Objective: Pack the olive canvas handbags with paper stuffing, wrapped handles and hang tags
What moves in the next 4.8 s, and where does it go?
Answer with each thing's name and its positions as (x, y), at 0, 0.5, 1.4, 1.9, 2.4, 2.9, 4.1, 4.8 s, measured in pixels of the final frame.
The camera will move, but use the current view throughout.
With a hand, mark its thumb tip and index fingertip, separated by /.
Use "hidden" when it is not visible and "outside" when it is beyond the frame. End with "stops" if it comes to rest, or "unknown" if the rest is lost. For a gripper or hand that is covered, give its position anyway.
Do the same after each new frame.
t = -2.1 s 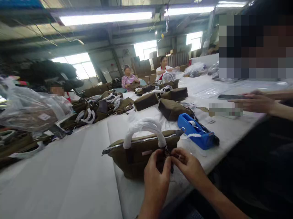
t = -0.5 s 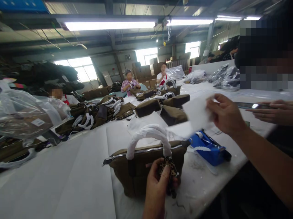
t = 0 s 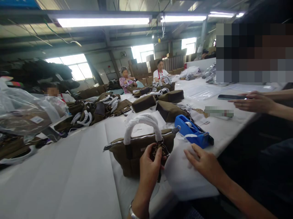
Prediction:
leopard-print bag charm: (159, 152) (159, 152) (162, 161) (164, 162) (166, 162) (164, 158) hidden hidden
white tissue paper sheet: (185, 173) (177, 193) (170, 174) (165, 171) (171, 186) (169, 171) (163, 159) (161, 155)
left hand: (162, 147)/(159, 144) (163, 149)/(160, 145) (164, 158)/(166, 161) (148, 164)/(148, 162) (162, 164)/(162, 156) (163, 159)/(161, 152) (160, 164)/(152, 149) (165, 166)/(157, 150)
right hand: (184, 150)/(191, 156) (175, 163)/(176, 164) (169, 148)/(165, 157) (163, 155)/(158, 148) (164, 155)/(158, 149) (179, 149)/(170, 152) (161, 155)/(165, 163) (163, 156)/(167, 168)

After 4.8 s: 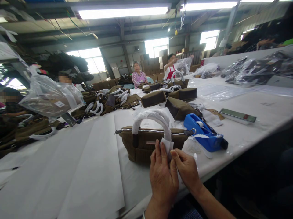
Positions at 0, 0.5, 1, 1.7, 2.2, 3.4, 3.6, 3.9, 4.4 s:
white tissue paper sheet: (168, 149) (167, 167) (167, 165) (167, 166) (166, 166) (165, 165) (165, 166) (168, 167) (169, 169)
piece of clear tape: hidden hidden hidden (226, 144) (219, 147) (170, 144) (172, 144) (170, 148) hidden
left hand: (170, 161)/(164, 143) (167, 156)/(171, 157) (169, 155)/(168, 157) (169, 156)/(169, 157) (169, 155)/(168, 155) (166, 155)/(169, 155) (166, 156)/(170, 156) (169, 157)/(171, 156) (171, 155)/(171, 157)
right hand: (170, 150)/(173, 163) (169, 149)/(172, 159) (212, 129)/(211, 129) (225, 137)/(225, 139) (218, 142)/(219, 145) (167, 143)/(177, 153) (173, 143)/(178, 155) (171, 146)/(167, 152) (169, 176)/(168, 173)

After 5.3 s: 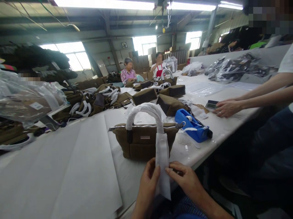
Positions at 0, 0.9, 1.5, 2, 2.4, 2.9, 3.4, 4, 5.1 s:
olive canvas handbag: (144, 141) (144, 141) (144, 141) (144, 141) (144, 141) (144, 141) (144, 141) (144, 139) (149, 145)
white tissue paper sheet: (163, 163) (160, 161) (160, 161) (160, 161) (161, 162) (162, 162) (164, 161) (164, 159) (178, 161)
piece of clear tape: hidden hidden (205, 136) (175, 168) (163, 165) (169, 164) (164, 163) hidden hidden
left hand: (159, 163)/(161, 159) (162, 170)/(159, 163) (162, 169)/(160, 163) (163, 171)/(161, 164) (165, 173)/(162, 164) (166, 171)/(155, 158) (168, 170)/(158, 155) (142, 111)/(146, 104) (152, 114)/(159, 103)
right hand: (165, 169)/(163, 173) (207, 122)/(206, 123) (204, 133)/(205, 136) (177, 165)/(177, 171) (162, 163)/(169, 172) (175, 164)/(171, 157) (164, 162)/(159, 158) (155, 121)/(157, 113) (161, 119)/(162, 114)

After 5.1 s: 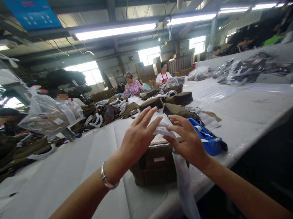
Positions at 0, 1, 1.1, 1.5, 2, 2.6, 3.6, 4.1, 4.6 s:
olive canvas handbag: (156, 161) (136, 151) (136, 153) (142, 162) (150, 161) (160, 169) (163, 168) (167, 168) (163, 167)
white tissue paper sheet: (184, 182) (159, 143) (158, 146) (170, 167) (174, 155) (186, 166) (191, 161) stops
white serrated plastic strap: hidden (171, 136) (171, 136) (175, 143) (183, 125) (189, 154) (170, 133) (179, 137) (174, 138)
left hand: (156, 130)/(162, 120) (125, 114)/(120, 123) (127, 115)/(122, 123) (139, 124)/(136, 126) (151, 120)/(149, 124) (163, 129)/(162, 125) (166, 128)/(165, 123) (171, 139)/(176, 132) (170, 130)/(163, 120)
right hand: (165, 135)/(166, 130) (168, 136)/(169, 134) (170, 137)/(172, 136) (178, 148)/(177, 150) (185, 124)/(181, 126) (168, 138)/(164, 142) (174, 135)/(173, 140) (173, 136)/(171, 141) (179, 137)/(172, 139)

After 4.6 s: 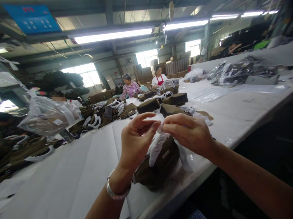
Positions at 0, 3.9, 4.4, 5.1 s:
olive canvas handbag: (158, 162) (169, 132) stops
white tissue paper sheet: (184, 157) (183, 126) stops
bunch of brown hang tags: (204, 116) (206, 118) (214, 111) (211, 122)
right hand: (167, 129)/(161, 132) (200, 108)/(202, 108) (211, 100)/(211, 103) (205, 112)/(205, 109)

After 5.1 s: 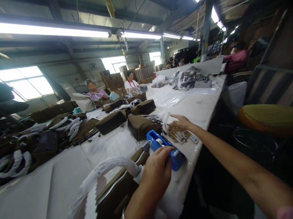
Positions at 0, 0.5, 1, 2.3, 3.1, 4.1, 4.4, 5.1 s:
olive canvas handbag: (119, 187) (119, 187) (119, 187) (119, 187) (119, 187) outside outside outside
white tissue paper sheet: (140, 174) (140, 174) (140, 174) (140, 174) (140, 174) outside outside hidden
white serrated plastic strap: (92, 201) (92, 201) (92, 201) (92, 201) (92, 201) outside outside outside
single brown hang tag: hidden hidden (197, 141) (238, 184) outside outside outside outside
left hand: (170, 156)/(178, 148) (184, 136)/(184, 130) (180, 137)/(180, 131) (224, 172)/(228, 182) outside outside unknown
right hand: (172, 121)/(171, 118) (185, 134)/(186, 133) (192, 138)/(190, 138) (232, 173)/(221, 163) outside outside outside outside

